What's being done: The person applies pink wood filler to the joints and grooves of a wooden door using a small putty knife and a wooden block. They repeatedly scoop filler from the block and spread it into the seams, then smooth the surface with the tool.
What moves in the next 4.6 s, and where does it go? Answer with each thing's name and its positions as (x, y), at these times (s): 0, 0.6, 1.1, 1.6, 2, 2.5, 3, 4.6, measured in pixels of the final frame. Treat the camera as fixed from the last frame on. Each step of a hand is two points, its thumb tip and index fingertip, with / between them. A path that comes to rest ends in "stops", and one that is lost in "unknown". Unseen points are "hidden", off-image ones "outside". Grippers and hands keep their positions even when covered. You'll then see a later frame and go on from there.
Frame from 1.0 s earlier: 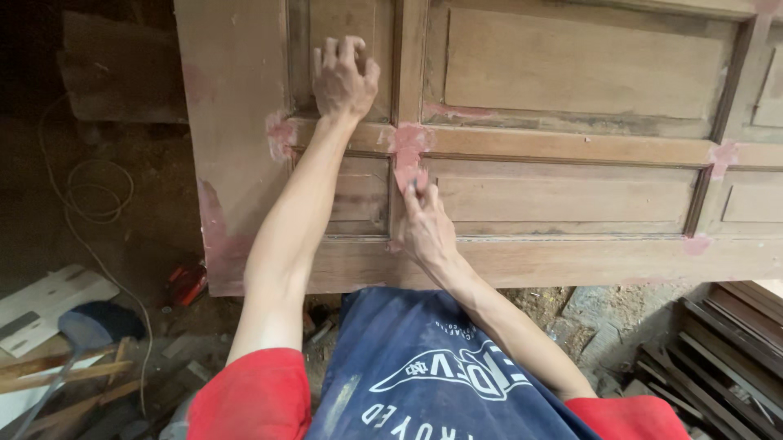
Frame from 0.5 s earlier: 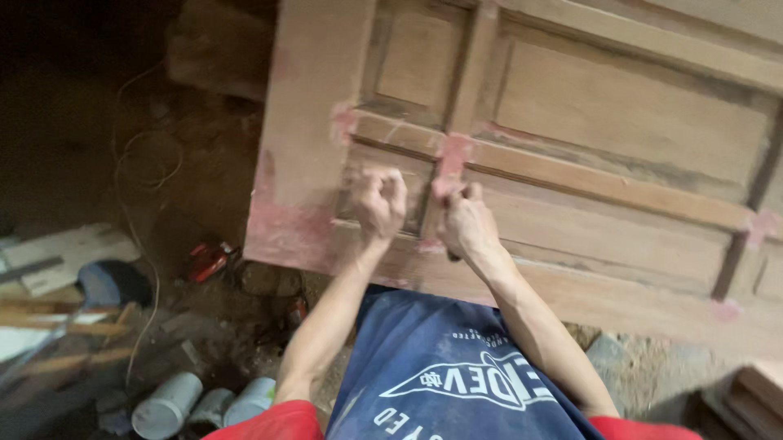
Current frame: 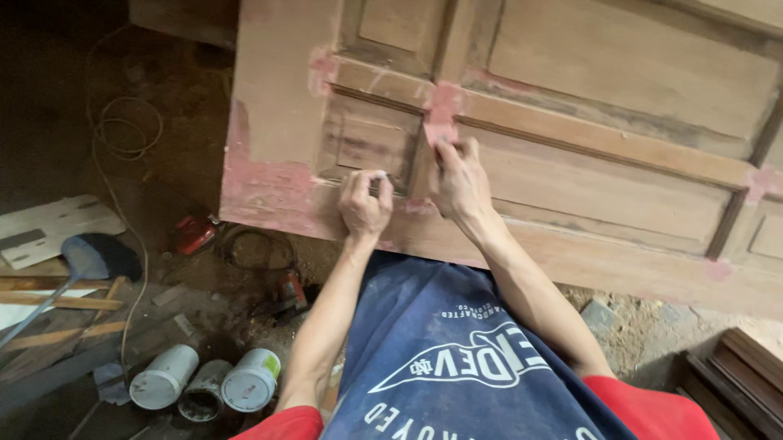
small putty knife with pink filler: (440, 138) (393, 131) (372, 127) (367, 125) (371, 125) (371, 134) (374, 134) (624, 284)
right hand: (436, 168)/(437, 147) (397, 142)/(395, 130) (397, 145)/(382, 134) (394, 142)/(375, 130) (393, 147)/(378, 133) (403, 149)/(381, 135) (401, 148)/(383, 135) (607, 295)/(614, 279)

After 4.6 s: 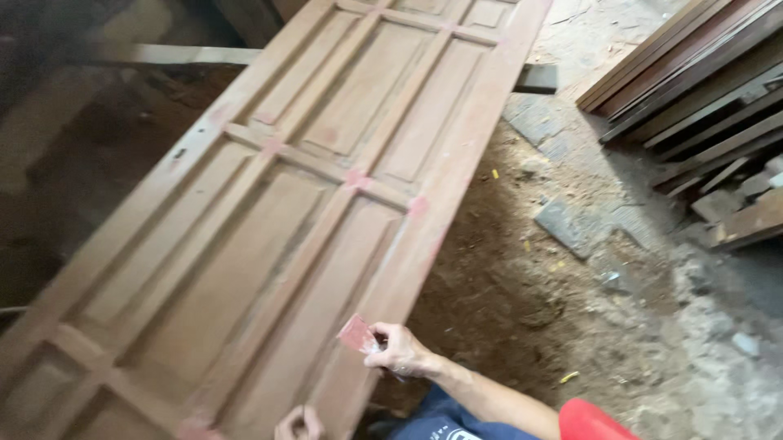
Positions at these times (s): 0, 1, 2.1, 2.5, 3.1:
small putty knife with pink filler: (362, 337) (540, 98) (491, 26) (494, 26) (488, 18)
paneled wooden door: (306, 171) (306, 171) (365, 46) (371, 59) (359, 34)
right hand: (365, 360)/(362, 342) (536, 111)/(545, 89) (471, 38)/(475, 37) (476, 34)/(478, 39) (471, 20)/(479, 18)

